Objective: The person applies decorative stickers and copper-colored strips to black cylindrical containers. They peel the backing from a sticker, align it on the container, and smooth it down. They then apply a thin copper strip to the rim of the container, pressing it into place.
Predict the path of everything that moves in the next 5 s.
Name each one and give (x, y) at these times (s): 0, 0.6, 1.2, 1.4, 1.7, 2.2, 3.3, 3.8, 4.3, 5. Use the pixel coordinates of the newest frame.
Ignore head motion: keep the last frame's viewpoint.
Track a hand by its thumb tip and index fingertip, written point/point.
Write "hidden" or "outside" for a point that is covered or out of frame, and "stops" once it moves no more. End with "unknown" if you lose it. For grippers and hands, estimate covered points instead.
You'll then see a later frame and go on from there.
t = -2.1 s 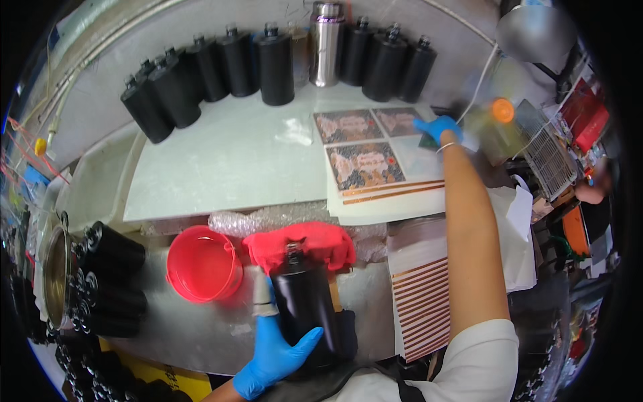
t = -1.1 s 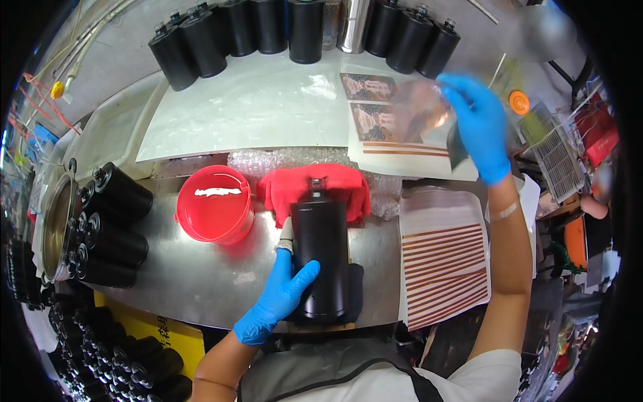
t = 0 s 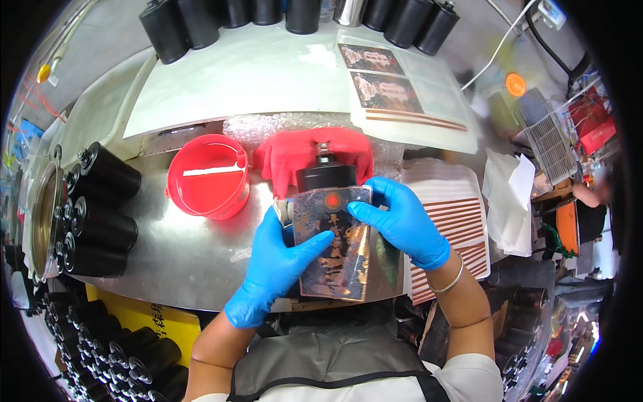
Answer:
decorative black and copper sticker: (332, 241) (328, 231) (324, 224) (320, 232) (321, 227) (319, 225) (327, 231) stops
green scraper: (382, 249) (380, 251) (378, 244) (388, 273) (392, 289) hidden (363, 228) (368, 232) (378, 277) (347, 285)
left hand: (328, 233)/(311, 202) (305, 198)/(298, 187) (312, 208)/(292, 191) (342, 271)/(306, 226) (311, 266)/(297, 258) (301, 264)/(295, 252) (289, 187)/(291, 186) (286, 197)/(277, 174) (303, 267)/(286, 228) (332, 292)/(279, 237)
right hand: (352, 205)/(357, 205) (359, 191)/(356, 196) (346, 195)/(346, 201) (347, 236)/(350, 235) (353, 261)/(358, 265) unknown

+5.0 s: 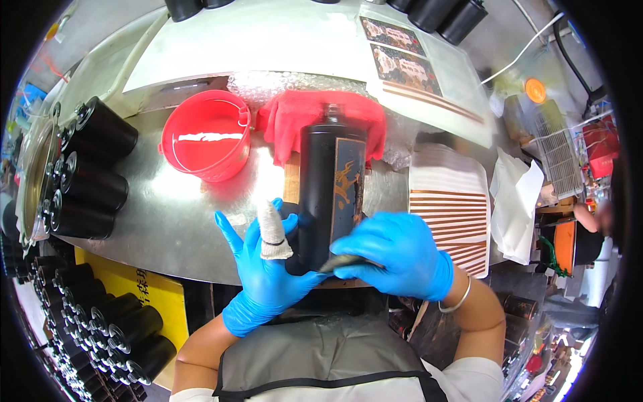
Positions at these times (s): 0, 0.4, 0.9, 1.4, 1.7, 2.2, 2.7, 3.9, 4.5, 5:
black cylindrical bottle: (333, 191) (333, 193) (332, 189) (329, 191) (332, 195) (326, 194) (320, 192) (320, 199) (338, 180) (338, 180)
green scraper: (347, 263) (313, 286) (320, 263) (356, 268) (364, 154) (333, 292) (335, 243) hidden (416, 225) (437, 258)
thin copper strip: (443, 105) (443, 105) (443, 105) (443, 105) (443, 105) (443, 105) (443, 105) (443, 105) (447, 155) (422, 246)
left hand: (327, 270)/(276, 202) (310, 267)/(291, 217) (300, 260)/(296, 215) (314, 184)/(318, 142) (305, 209)/(293, 168) (304, 252)/(292, 212) (300, 254)/(278, 212) (301, 256)/(288, 215) (395, 237)/(372, 181) (395, 266)/(388, 176)
right hand: (349, 260)/(348, 244) (323, 309)/(314, 305) (324, 256)/(314, 252) (364, 278)/(363, 268) (340, 174)/(340, 147) (348, 292)/(335, 282) (337, 245)/(336, 236) (392, 126)/(394, 100) (406, 210)/(408, 189) (414, 222)/(358, 211)

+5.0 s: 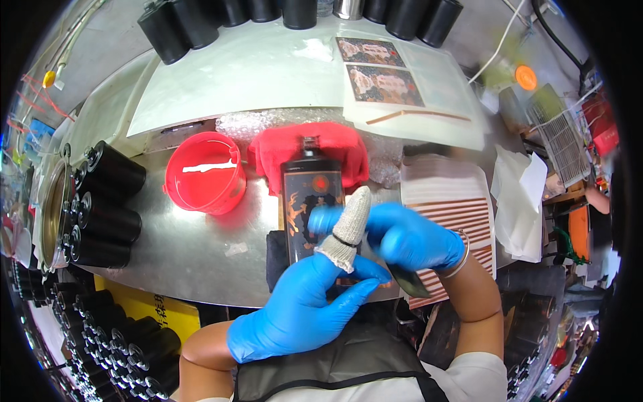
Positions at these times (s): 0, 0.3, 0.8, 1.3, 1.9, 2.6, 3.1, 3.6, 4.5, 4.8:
black cylindrical bottle: (312, 209) (312, 209) (324, 226) (312, 211) (311, 213) (311, 213) (310, 210) (314, 214) (313, 205) (313, 213)
green scraper: (407, 279) (403, 232) (375, 225) (389, 226) (389, 219) (389, 216) (390, 214) (389, 213) (399, 221) (381, 214)
thin copper strip: (383, 271) (327, 192) (324, 178) (349, 183) (322, 177) (324, 177) (330, 181) (327, 183) (329, 171) (321, 171)
left hand: (371, 287)/(356, 203) (295, 196)/(271, 147) (300, 208)/(304, 187) (339, 201)/(312, 141) (277, 189)/(280, 158) (292, 179)/(271, 156) (301, 176)/(289, 174) (285, 170)/(291, 173) (349, 233)/(282, 170) (334, 226)/(282, 174)
right hand: (374, 250)/(333, 238) (340, 191)/(335, 199) (341, 176)/(340, 176) (362, 190)/(358, 185) (356, 176)/(355, 174) (359, 174)/(359, 176) (362, 173)/(364, 174) (360, 171)/(362, 175) (365, 177)/(367, 179) (354, 172)/(352, 171)

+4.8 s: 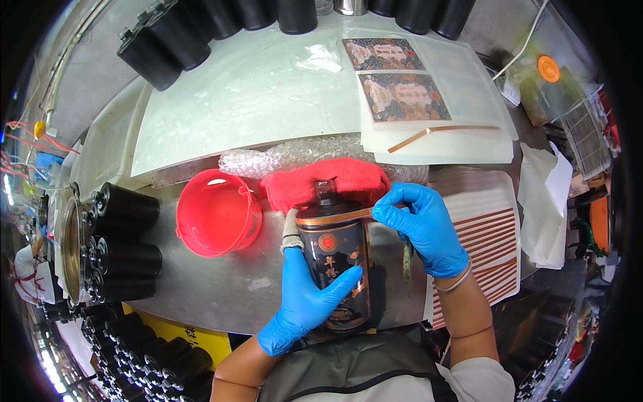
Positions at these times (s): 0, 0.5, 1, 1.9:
green scraper: (407, 258) (404, 259) (398, 264) (387, 272)
thin copper strip: (342, 217) (340, 216) (340, 199) (331, 216)
left hand: (357, 271)/(299, 213) (377, 270)/(312, 210) (368, 243)/(343, 195) (367, 270)/(296, 218)
right hand: (377, 212)/(375, 209) (376, 211)/(372, 206) (388, 188)/(390, 194) (361, 216)/(363, 211)

